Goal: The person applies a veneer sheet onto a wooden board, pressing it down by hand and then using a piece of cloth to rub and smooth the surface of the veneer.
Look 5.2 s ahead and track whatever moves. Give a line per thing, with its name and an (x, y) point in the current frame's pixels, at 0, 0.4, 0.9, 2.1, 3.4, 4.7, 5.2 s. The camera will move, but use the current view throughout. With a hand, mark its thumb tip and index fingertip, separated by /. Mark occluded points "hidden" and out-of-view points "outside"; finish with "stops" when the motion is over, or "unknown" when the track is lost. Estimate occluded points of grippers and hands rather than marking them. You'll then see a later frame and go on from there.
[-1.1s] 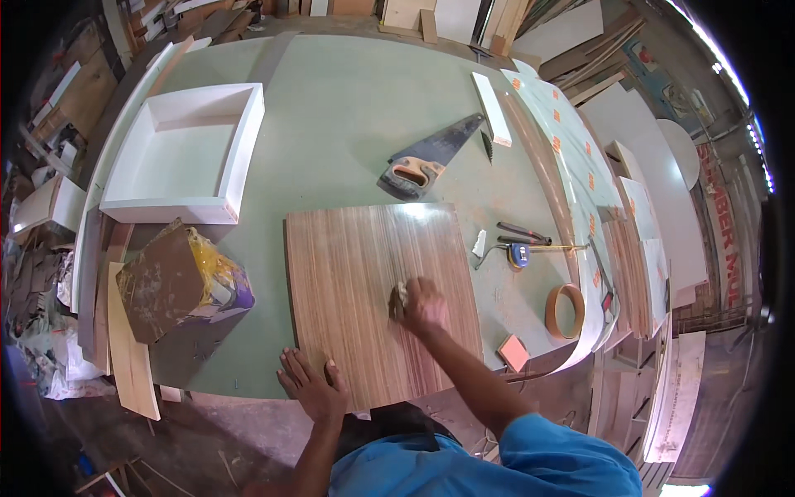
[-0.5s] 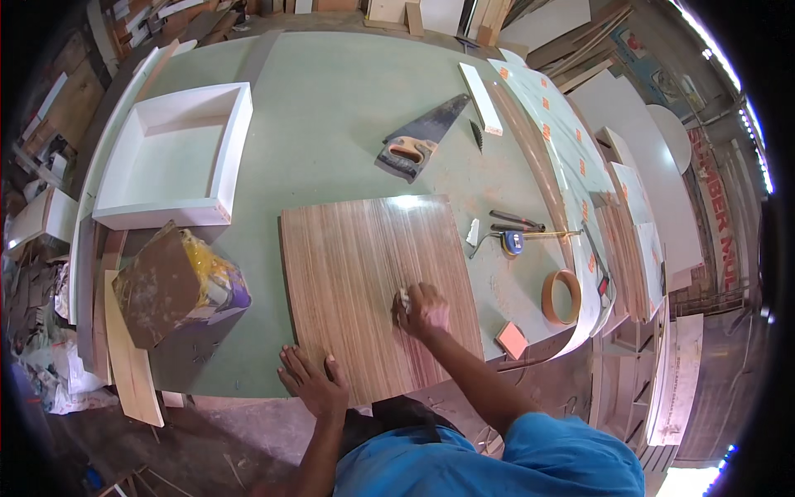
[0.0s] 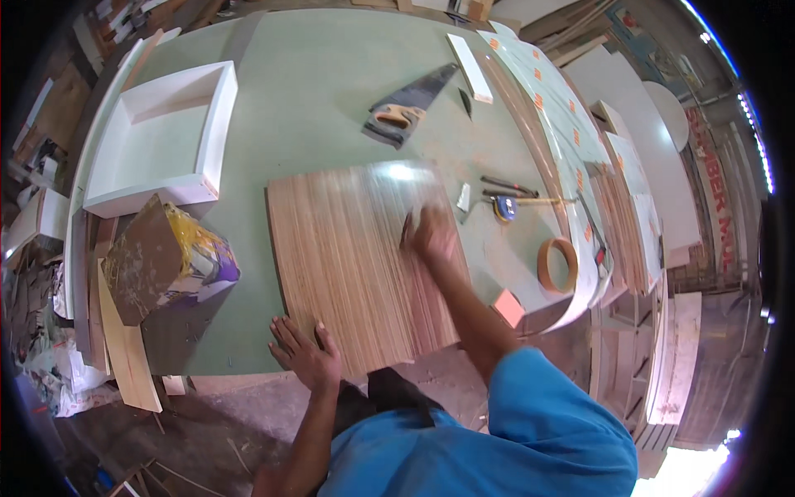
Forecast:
crumpled white cloth: (416, 225) (455, 221) (439, 289) (339, 341) (322, 357) (295, 169) (327, 120)
left hand: (322, 329)/(286, 320) (323, 328)/(286, 319) (319, 325)/(282, 317) (317, 318)/(282, 313) (300, 371)/(307, 360) (331, 370)/(328, 369) (320, 368)/(308, 374)
right hand: (419, 223)/(432, 218) (450, 215)/(459, 217) (438, 284)/(447, 285) (350, 353)/(355, 341) (329, 370)/(323, 361) (280, 168)/(288, 158) (318, 92)/(340, 81)

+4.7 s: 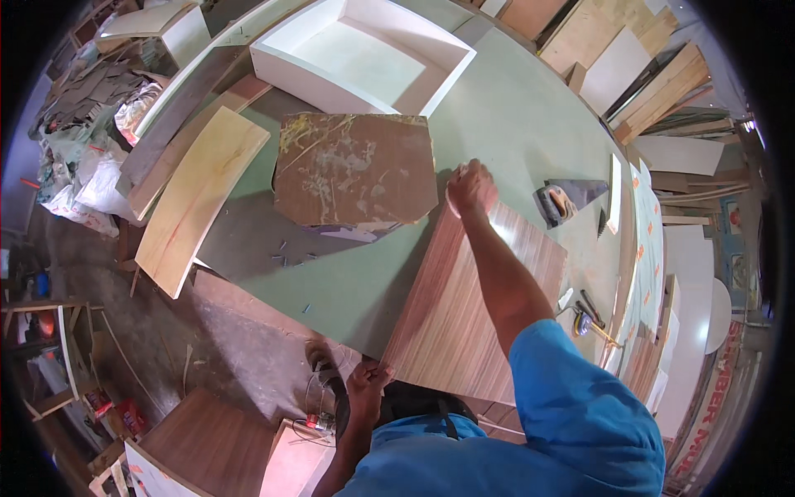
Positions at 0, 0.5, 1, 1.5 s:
crumpled white cloth: (460, 181) (507, 162) (518, 158) (518, 158)
left hand: (389, 370)/(382, 366) (381, 362)/(365, 361) (401, 323)/(383, 319) (173, 282)/(178, 305)
right hand: (457, 173)/(467, 171) (523, 139)/(538, 142) (544, 323)/(548, 323) (543, 351)/(547, 349)

